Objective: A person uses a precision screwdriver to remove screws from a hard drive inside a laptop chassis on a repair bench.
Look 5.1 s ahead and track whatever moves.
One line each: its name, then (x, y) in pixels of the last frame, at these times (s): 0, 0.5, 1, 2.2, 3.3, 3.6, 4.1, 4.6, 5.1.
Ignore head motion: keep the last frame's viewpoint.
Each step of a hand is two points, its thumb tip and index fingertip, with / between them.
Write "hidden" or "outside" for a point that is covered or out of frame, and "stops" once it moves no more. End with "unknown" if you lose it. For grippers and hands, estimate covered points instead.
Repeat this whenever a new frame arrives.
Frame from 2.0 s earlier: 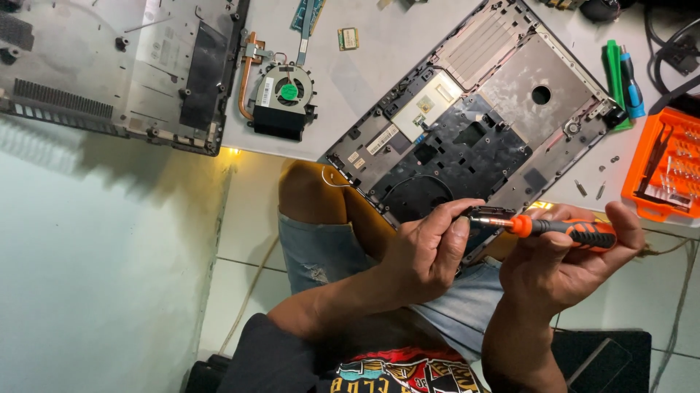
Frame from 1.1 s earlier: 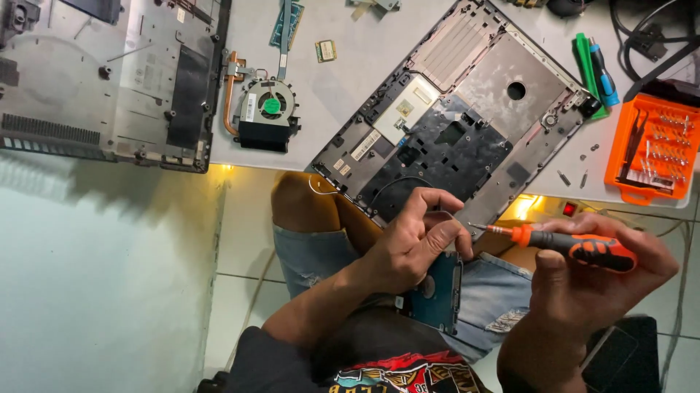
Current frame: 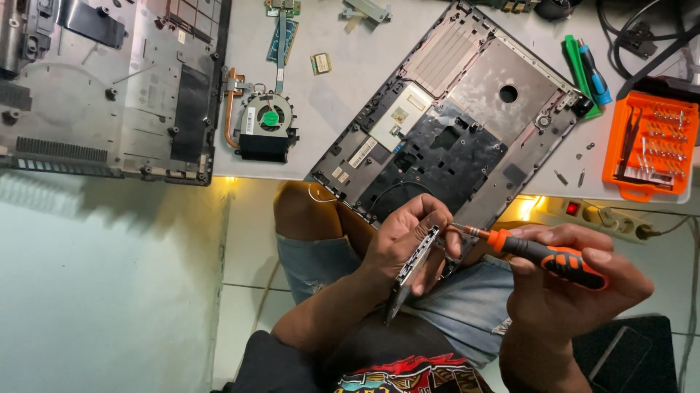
orange and black screwdriver: (529, 250) (524, 249) (517, 248) (586, 243) (510, 230) (508, 230) (505, 235) (495, 243) (493, 237)
laptop hard drive: (411, 273) (408, 272) (416, 272) (452, 235) (448, 218) (446, 218) (440, 217) (429, 217) (428, 220)
left hand: (434, 217)/(446, 225) (430, 215)/(444, 224) (432, 214)/(439, 220) (439, 223)/(446, 207) (438, 226)/(443, 193) (437, 226)/(444, 191) (433, 226)/(440, 187) (421, 226)/(421, 184) (419, 227)/(419, 187)
right hand: (521, 263)/(587, 260) (513, 260)/(579, 261) (505, 259)/(573, 258) (589, 255)/(659, 241) (513, 240)/(579, 239) (511, 247)/(578, 239) (492, 255)/(568, 244) (512, 265)/(520, 236) (509, 260)/(517, 232)

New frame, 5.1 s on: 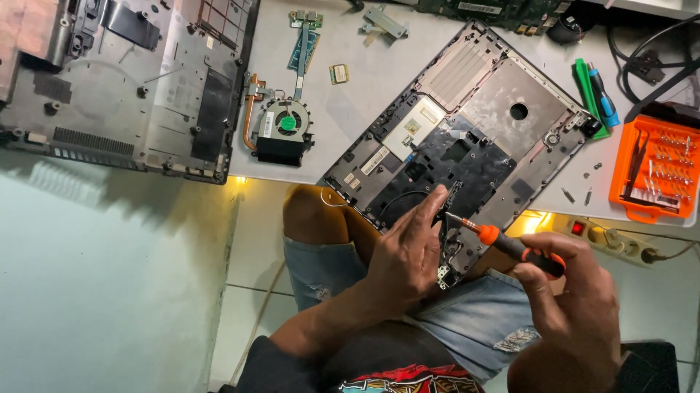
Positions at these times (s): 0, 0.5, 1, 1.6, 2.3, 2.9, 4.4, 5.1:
orange and black screwdriver: (507, 246) (500, 245) (500, 253) (494, 254) (497, 255) (501, 253) stops
laptop hard drive: (445, 224) (446, 221) (448, 221) (448, 219) (452, 219) (457, 220) stops
left hand: (435, 231)/(439, 191) (431, 231)/(442, 196) (428, 227)/(444, 196) (426, 227)/(444, 196) (430, 226)/(450, 195) (436, 227)/(454, 195) (440, 230)/(462, 201) (438, 228)/(460, 199)
right hand: (522, 269)/(531, 241) (544, 259)/(516, 255) (511, 280)/(517, 248) (527, 263)/(502, 268) (499, 276)/(508, 259) (527, 257)/(502, 259) (507, 260)/(495, 252) (498, 263)/(501, 247)

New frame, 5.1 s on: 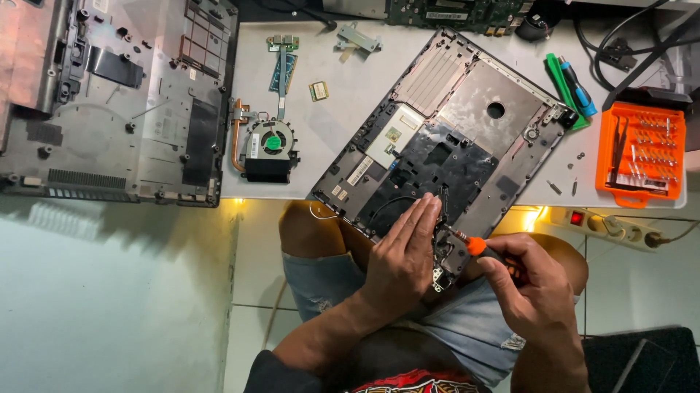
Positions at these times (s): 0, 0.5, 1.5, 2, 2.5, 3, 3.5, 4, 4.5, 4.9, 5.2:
orange and black screwdriver: (487, 252) (571, 245) (557, 241) (546, 241) (551, 242) (544, 244) (529, 250) (525, 253) stops
laptop hard drive: (440, 226) (416, 215) (422, 246) (444, 264) (452, 266) (454, 259) (472, 258) stops
left hand: (420, 235)/(437, 204) (407, 227)/(407, 193) (418, 237)/(418, 218) (454, 250)/(454, 232) (459, 240)/(454, 226) (457, 231)/(455, 214) (452, 233)/(440, 223) (450, 236)/(462, 217) stops
right hand: (483, 263)/(486, 247) (560, 261)/(587, 238) (573, 259)/(589, 242) (572, 245)/(580, 216) (565, 249)/(608, 219) (543, 251)/(605, 225) (533, 259)/(603, 236) (531, 266)/(596, 245) (529, 264)/(591, 240) stops

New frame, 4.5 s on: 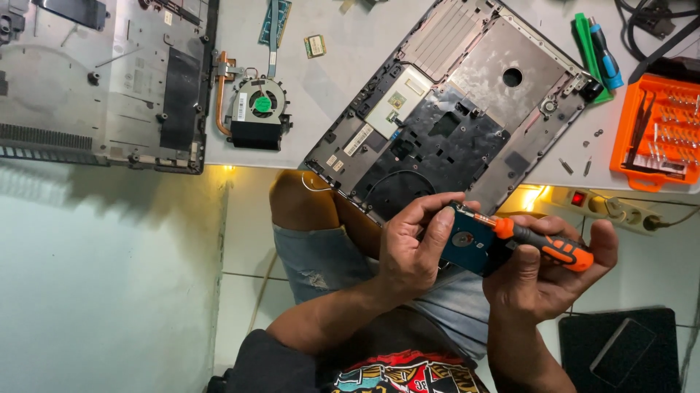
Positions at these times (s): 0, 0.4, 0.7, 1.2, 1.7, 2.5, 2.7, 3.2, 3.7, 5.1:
orange and black screwdriver: (525, 236) (526, 236) (527, 237) (525, 238) (527, 244) (526, 243) (525, 240) (601, 255) (548, 235) (542, 214)
left hand: (449, 217)/(461, 197) (450, 216)/(463, 198) (450, 217)/(462, 203) (453, 217)/(460, 203) (445, 211)/(453, 206) (437, 206)/(449, 195) (440, 212)/(452, 198) (444, 213)/(455, 202) (443, 215)/(454, 204) (449, 217)/(460, 197)
right hand: (532, 250)/(602, 228) (531, 249)/(600, 228) (531, 249)/(601, 228) (530, 250)/(597, 228) (537, 257)/(603, 237) (527, 256)/(609, 253) (528, 252)/(609, 248) (598, 264)/outside (544, 237)/(639, 246) (548, 216)/(616, 200)

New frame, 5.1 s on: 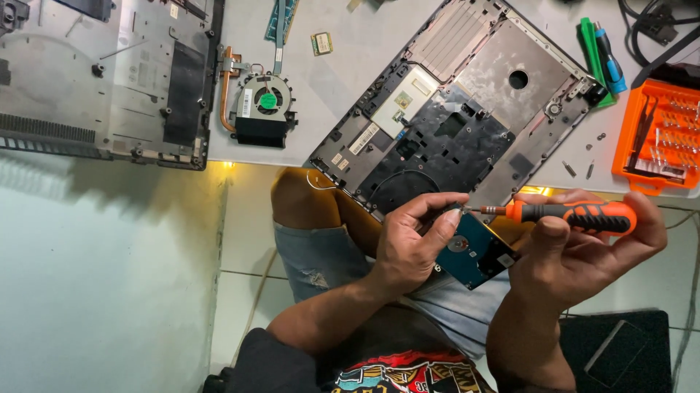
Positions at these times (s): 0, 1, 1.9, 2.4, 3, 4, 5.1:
orange and black screwdriver: (551, 214) (543, 214) (544, 217) (547, 247) (543, 235) (549, 211) (551, 228)
right hand: (557, 216)/(625, 202) (560, 213)/(617, 191) (559, 225)/(620, 200) (550, 241)/(641, 261) (543, 240)/(620, 245) (567, 214)/(619, 189) (558, 239)/(621, 221)

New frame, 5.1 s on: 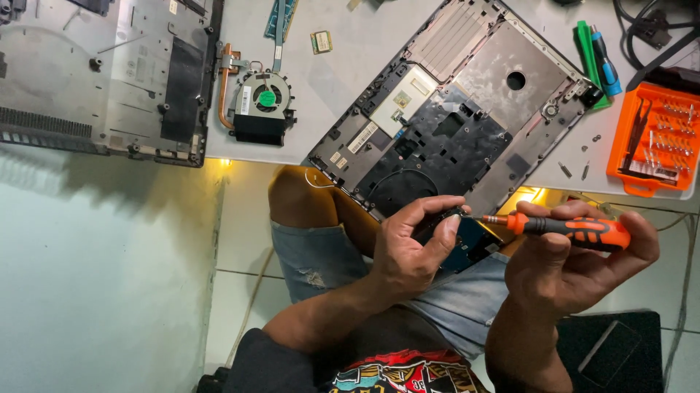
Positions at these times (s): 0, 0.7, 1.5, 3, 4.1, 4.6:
orange and black screwdriver: (549, 227) (550, 229) (550, 234) (526, 261) (494, 259) (485, 252)
laptop hard drive: (462, 241) (463, 240) (464, 241) (446, 232) (436, 226) (434, 220)
left hand: (455, 224)/(465, 201) (457, 224)/(465, 202) (457, 222)/(466, 203) (452, 229)/(455, 199) (436, 222)/(435, 203) (431, 220)/(431, 202)
right hand: (556, 237)/(618, 220) (559, 239)/(626, 225) (553, 242)/(627, 235) (513, 272)/(583, 292) (502, 282)/(523, 260) (512, 274)/(505, 258)

